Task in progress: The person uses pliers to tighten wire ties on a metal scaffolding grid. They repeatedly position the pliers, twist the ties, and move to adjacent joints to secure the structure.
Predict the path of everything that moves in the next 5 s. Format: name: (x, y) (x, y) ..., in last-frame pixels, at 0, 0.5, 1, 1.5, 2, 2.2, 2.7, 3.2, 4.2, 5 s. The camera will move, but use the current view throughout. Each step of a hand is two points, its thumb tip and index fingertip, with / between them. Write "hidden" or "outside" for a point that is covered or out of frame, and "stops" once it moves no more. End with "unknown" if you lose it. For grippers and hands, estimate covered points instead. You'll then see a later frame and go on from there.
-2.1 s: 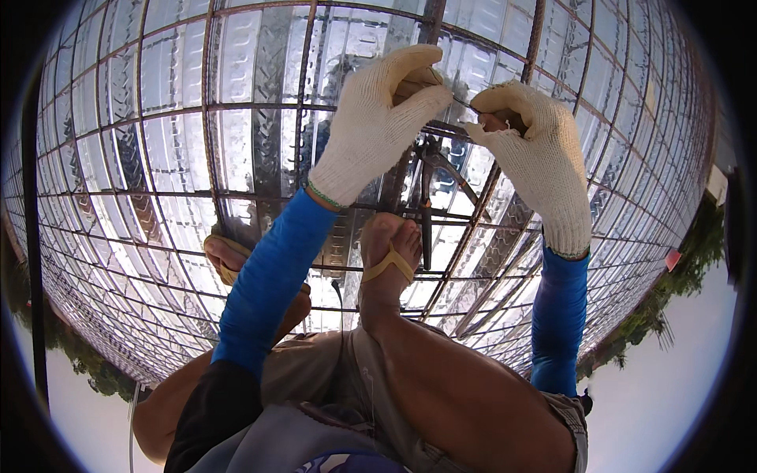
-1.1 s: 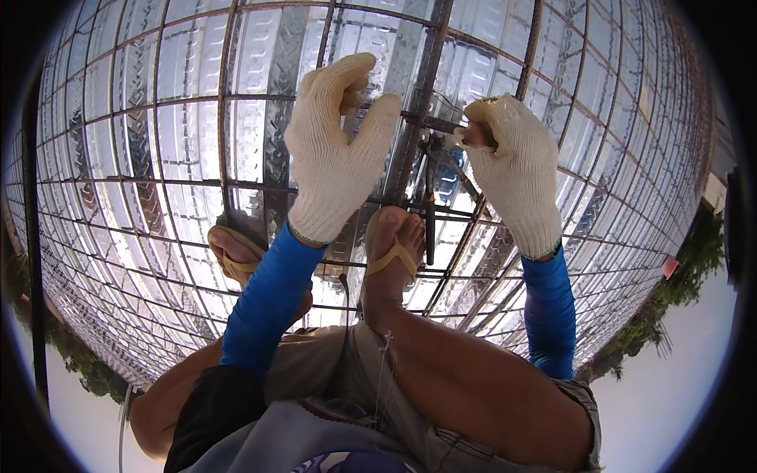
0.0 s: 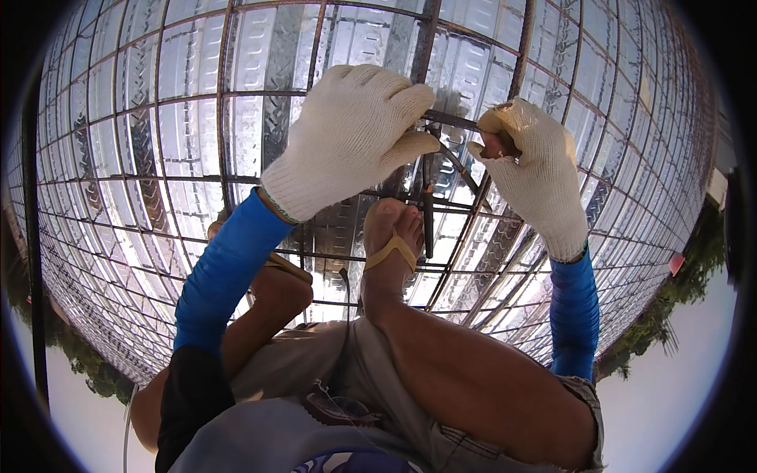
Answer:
thin tie wire: (455, 125) (468, 126) (464, 123) (452, 174) (490, 158) (495, 156) (509, 150) (524, 144) (507, 98) (515, 96)
left hand: (424, 131)/(426, 97) (439, 105)/(439, 133) (439, 123)/(435, 99) (434, 179)/(423, 190) (465, 170)/(438, 140) (532, 145)/(497, 102) (529, 149)/(502, 106) (482, 110)/(514, 115) (492, 83)/(488, 76) (505, 80)/(494, 75)
right hand: (483, 141)/(485, 124) (481, 135)/(492, 121) (486, 145)/(489, 125) (472, 186)/(470, 169) (504, 171)/(510, 153) (528, 163)/(534, 146) (524, 176)/(530, 165) (520, 167)/(537, 159) (522, 108)/(516, 106) (529, 94)/(523, 92)

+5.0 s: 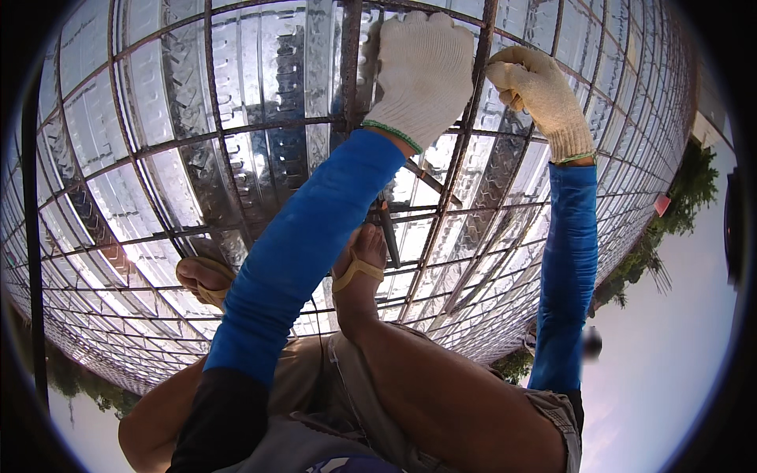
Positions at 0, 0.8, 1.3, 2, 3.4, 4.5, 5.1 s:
thin tie wire: (480, 71) (486, 63) hidden hidden hidden (477, 59) (481, 53)
left hand: (466, 54)/(452, 48) (470, 70)/(475, 57) (473, 60)/(471, 53) (465, 71)/(475, 56) (471, 64)/(474, 52) (480, 76)/(474, 59) (494, 73)/(474, 57)
right hand: (498, 68)/(489, 64) (518, 65)/(491, 62) (489, 77)/(489, 63) (467, 92)/(482, 63) (491, 77)/(492, 54) (488, 80)/(481, 62) (489, 70)/(484, 55)

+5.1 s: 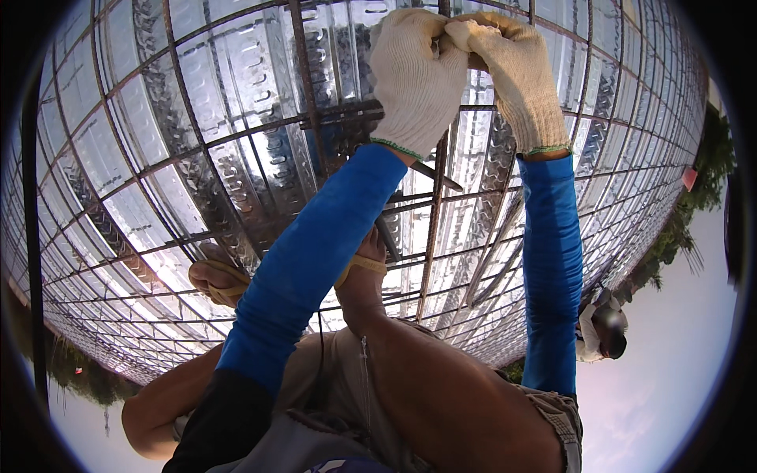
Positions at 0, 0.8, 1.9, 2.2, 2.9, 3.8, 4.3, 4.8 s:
thin tie wire: (450, 24) (461, 41) (439, 26) hidden hidden hidden hidden (464, 10)
long-handled pincer pliers: (402, 189) (402, 189) (402, 189) (402, 189) (378, 184) (450, 141) (641, 40) (491, 77)
left hand: (467, 41)/(443, 28) (469, 35)/(470, 25) (446, 27)/(430, 26) (456, 32)/(437, 18) (443, 39)/(451, 24) outside (567, 29)/(594, 88) (513, 117)/(518, 142)
right hand: (462, 39)/(458, 26) (449, 34)/(451, 33) (430, 87)/(460, 63) (392, 213)/(435, 154) (382, 219)/(398, 188) (469, 197)/(488, 195) (713, 211)/(695, 217) (573, 134)/(588, 148)

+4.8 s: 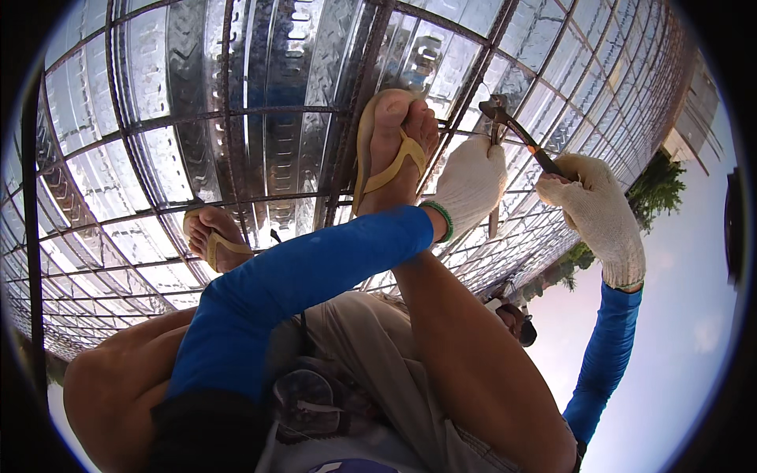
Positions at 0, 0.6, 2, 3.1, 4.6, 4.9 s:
thin tie wire: (490, 50) (490, 50) (491, 59) (493, 63) (491, 64) (495, 70)
long-handled pincer pliers: (509, 134) (507, 113) (517, 120) (516, 129) (521, 117) (515, 122)
left hand: (498, 149)/(493, 165) (506, 127)/(512, 149) (526, 94)/(534, 115) (532, 101)/(532, 128) (536, 101)/(536, 125) (530, 100)/(530, 119)
right hand: (544, 182)/(550, 190) (539, 156)/(545, 164) (539, 197)/(543, 191) (543, 194)/(528, 196) (552, 186)/(554, 176) (552, 195)/(541, 194)

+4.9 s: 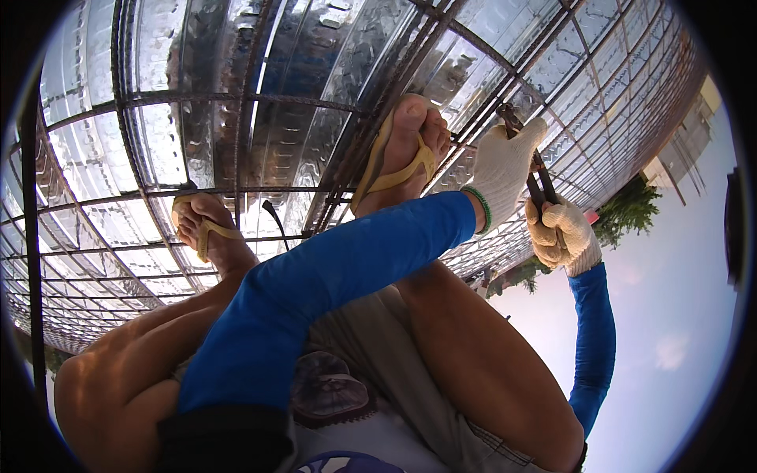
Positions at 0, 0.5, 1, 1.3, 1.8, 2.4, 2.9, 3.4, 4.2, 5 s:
long-handled pincer pliers: (525, 151) (523, 147) (525, 149) (527, 154) (523, 155) (524, 158) (527, 165) (512, 162) (518, 185) (564, 190)
left hand: (539, 129)/(533, 145) (536, 129)/(532, 146) (545, 141)/(534, 146) (539, 135)/(534, 144) (535, 159)/(542, 167) (494, 46)/(506, 61) (496, 47)/(501, 28) (487, 53)/(496, 27) (464, 60)/(483, 28) (508, 24)/(493, 12)
right hand: (542, 218)/(532, 215) (533, 197)/(540, 189) (542, 202)/(548, 174) (548, 203)/(561, 161) (513, 210)/(537, 181) (458, 179)/(495, 157) (456, 162)/(466, 144) (448, 161)/(463, 140) (400, 119)/(432, 101) (469, 161)/(478, 152)

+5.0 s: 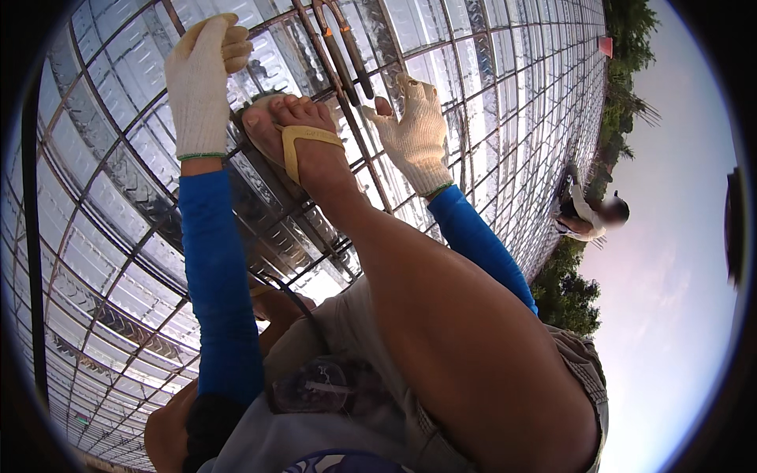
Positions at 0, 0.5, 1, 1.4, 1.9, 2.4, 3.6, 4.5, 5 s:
bundle of tie wires: (470, 148) (445, 157) (532, 184) (683, 56) hidden hidden hidden hidden hidden
left hand: (225, 19)/(232, 16) outside (319, 35)/(305, 17) (608, 209)/(614, 63) unknown
right hand: (393, 92)/(398, 78) (328, 125)/(329, 107) (500, 130)/(504, 133) unknown

